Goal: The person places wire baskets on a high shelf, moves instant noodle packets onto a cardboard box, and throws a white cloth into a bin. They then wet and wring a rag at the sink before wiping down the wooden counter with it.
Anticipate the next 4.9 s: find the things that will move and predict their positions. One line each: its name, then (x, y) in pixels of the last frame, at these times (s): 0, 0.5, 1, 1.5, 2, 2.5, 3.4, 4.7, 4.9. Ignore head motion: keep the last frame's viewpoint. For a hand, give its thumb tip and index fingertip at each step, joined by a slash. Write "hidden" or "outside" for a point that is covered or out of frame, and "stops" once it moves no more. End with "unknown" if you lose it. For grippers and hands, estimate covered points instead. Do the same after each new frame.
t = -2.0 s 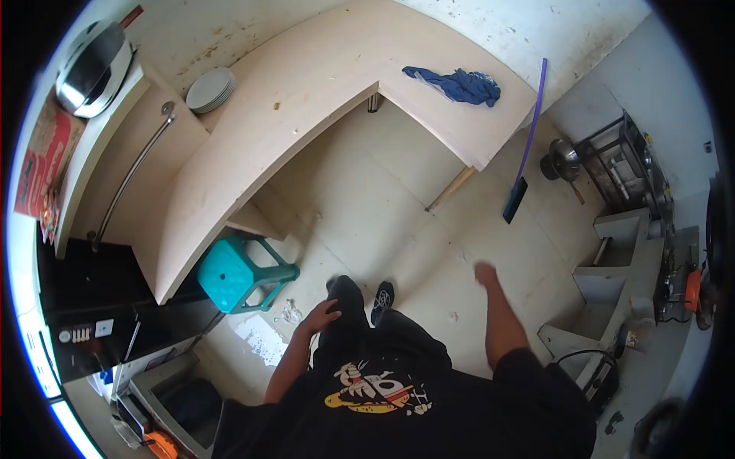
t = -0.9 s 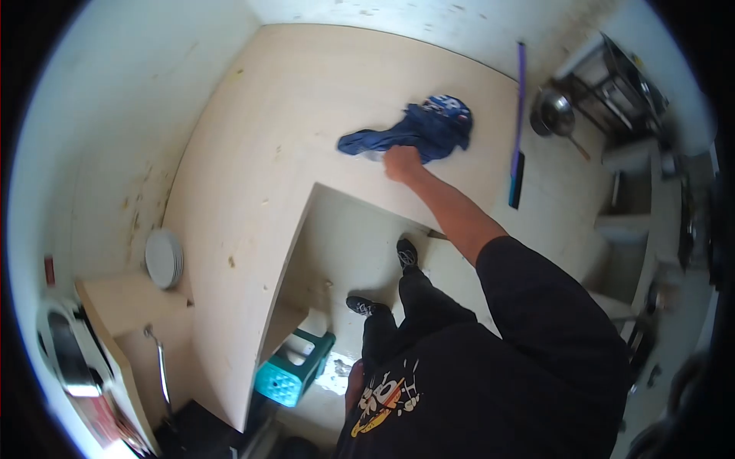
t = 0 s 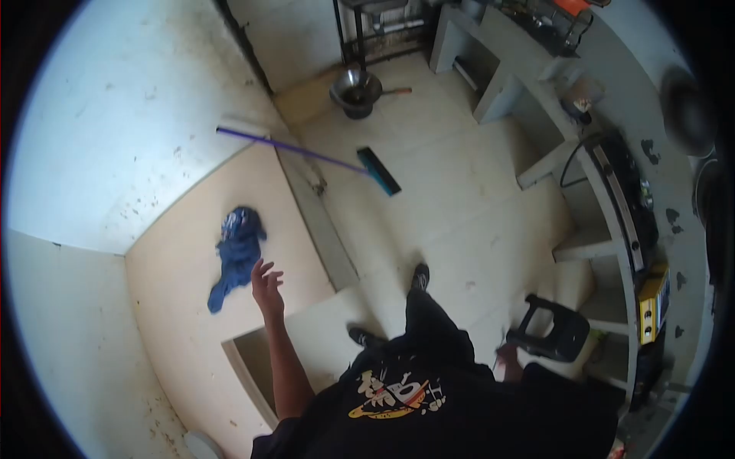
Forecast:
floor squeegee with purple handle: (316, 156) (316, 156) (315, 153) (324, 95) (282, 29) (282, 42) stops
metal fork: (500, 350) (518, 242) (504, 211) (500, 152) (467, 76) (449, 91) hidden hidden hidden
left hand: (268, 274)/(259, 260) (260, 135)/(242, 143) (235, 126)/(227, 143) (286, 25)/(292, 29) outside outside (406, 58)/(401, 67) (461, 129)/(456, 138) (480, 165)/(478, 173)
right hand: (493, 346)/(494, 352) (517, 243)/(521, 245) (498, 212)/(504, 217) (496, 152)/(501, 158) (467, 76)/(469, 79) (446, 93)/(451, 97) outside (382, 111)/(362, 122) (319, 148)/(293, 157)

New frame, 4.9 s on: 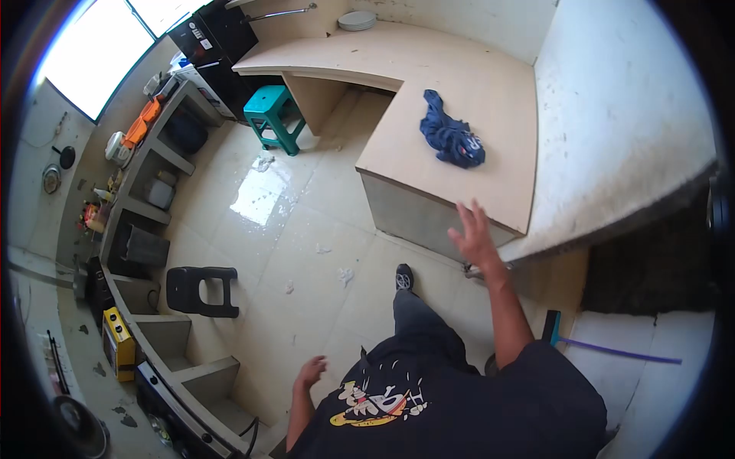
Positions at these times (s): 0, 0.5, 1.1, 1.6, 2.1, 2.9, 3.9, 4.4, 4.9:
dark blue printed rag: (450, 135) (445, 130) (390, 135) (290, 127) (274, 100) (270, 139) (385, 427) outside outside
left hand: (324, 364)/(324, 359) (287, 354)/(290, 354) (248, 191)/(250, 192) (289, 129)/(284, 125) (205, 97)/(201, 101) (241, 89)/(238, 86) (355, 393)/(366, 396) outside outside
right hand: (451, 232)/(461, 203) (439, 137)/(438, 121) (363, 131)/(366, 122) (307, 96)/(310, 94) (344, 40)/(349, 42) (366, 163)/(368, 158) outside outside unknown

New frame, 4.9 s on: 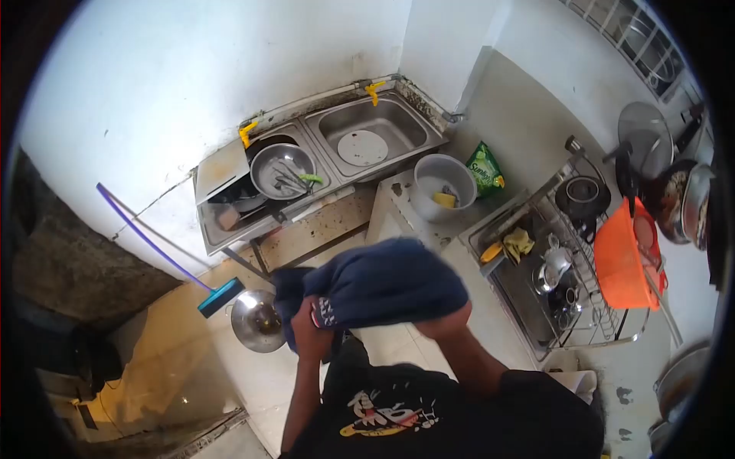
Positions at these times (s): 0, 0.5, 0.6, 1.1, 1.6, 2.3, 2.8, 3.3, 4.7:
dark blue printed rag: (373, 285) (331, 136) (334, 111) (349, 77) (368, 106) (374, 123) (378, 118) (372, 122) (371, 118)
left hand: (334, 312)/(320, 297) (300, 128)/(321, 117) (299, 104)/(321, 93) (312, 69)/(328, 64) (348, 94)/(356, 92) (362, 119)/(365, 119) (376, 104)/(378, 104) (364, 117)/(363, 119) (362, 114)/(359, 115)
right hand: (436, 289)/(421, 257) (409, 211)/(406, 200) (410, 171)/(412, 161) (378, 94)/(380, 92) (388, 107)/(377, 108) (371, 112)/(373, 107) (375, 115)/(377, 113) (374, 111)/(376, 104) (374, 120)/(370, 109)

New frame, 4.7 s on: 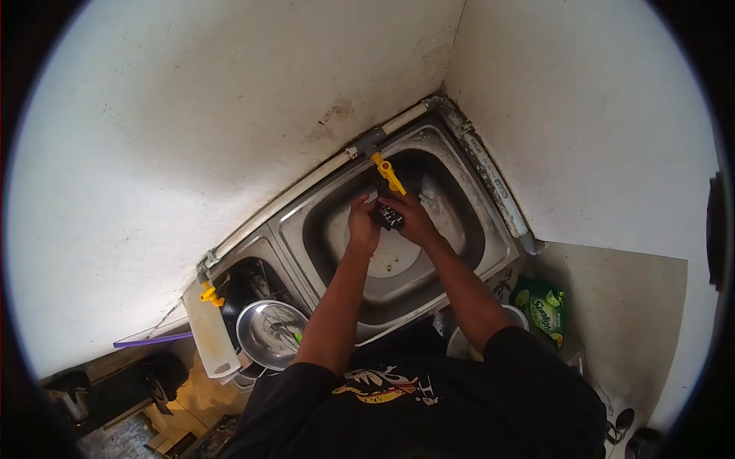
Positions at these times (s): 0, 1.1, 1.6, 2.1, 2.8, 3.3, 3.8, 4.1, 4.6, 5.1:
dark blue printed rag: (389, 213) (396, 264) (381, 271) (379, 257) (380, 285) (375, 265) (379, 294) (368, 279) (365, 259) (371, 318)
left hand: (372, 202)/(369, 195) (372, 259)/(393, 252) (395, 307)/(377, 263) (389, 276)/(379, 266) (405, 318)/(385, 282) (392, 286)/(377, 273) (374, 321)/(393, 294) (398, 308)/(380, 285) (388, 281)/(370, 260) (340, 316)/(410, 305)
right hand: (395, 221)/(384, 201) (410, 230)/(386, 227) (367, 232)/(371, 235) (377, 223)/(376, 221) (356, 256)/(359, 251) (364, 235)/(368, 231) (381, 264)/(372, 242) (345, 266)/(348, 248) (352, 231)/(361, 223) (433, 255)/(402, 258)

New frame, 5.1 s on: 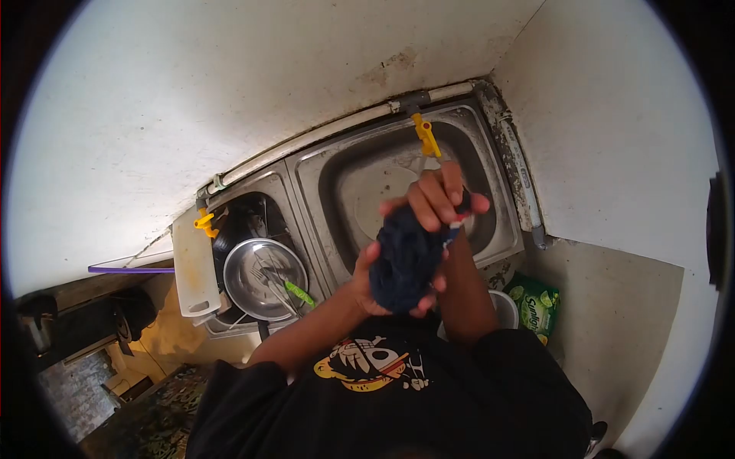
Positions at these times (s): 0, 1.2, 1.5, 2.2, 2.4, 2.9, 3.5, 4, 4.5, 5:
dark blue printed rag: (409, 255) (402, 237) (417, 253) (372, 225) (350, 231) (322, 274) (271, 384) outside outside outside
left hand: (374, 248)/(444, 252) (386, 249)/(401, 225) (428, 299)/(410, 215) (390, 249)/(372, 225) (357, 247)/(352, 235) (324, 290)/(323, 268) (277, 420)/(237, 398) outside outside outside
right hand: (485, 201)/(458, 195) (429, 210)/(418, 194) (417, 246)/(417, 222) (367, 205)/(378, 189) (419, 154)/(435, 134) (443, 123)/(443, 111) (272, 353)/(263, 333) outside outside outside

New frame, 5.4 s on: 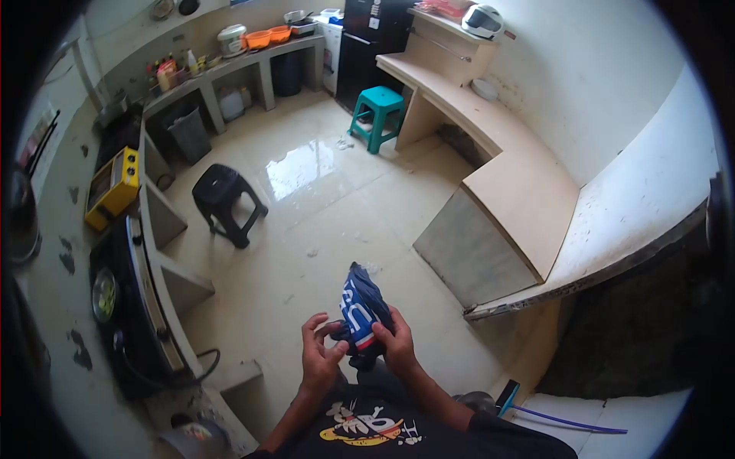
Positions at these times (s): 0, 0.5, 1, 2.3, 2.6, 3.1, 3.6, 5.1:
dark blue printed rag: (362, 316) (400, 208) (372, 107) (404, 48) (380, 48) (393, 36) (399, 53) (446, 107)
left hand: (351, 346)/(331, 318) (395, 217)/(389, 197) (363, 108)/(352, 98) (369, 42)/(372, 39) (358, 36)/(357, 35) (395, 27)/(395, 29) (379, 42)/(375, 43) (391, 46)/(392, 48)
right hand: (375, 325)/(374, 307) (405, 233)/(413, 222) (398, 114)/(393, 108) (440, 55)/(441, 57) (407, 64)/(408, 66) (403, 43)/(395, 45) (399, 49)/(405, 48) (452, 106)/(459, 107)

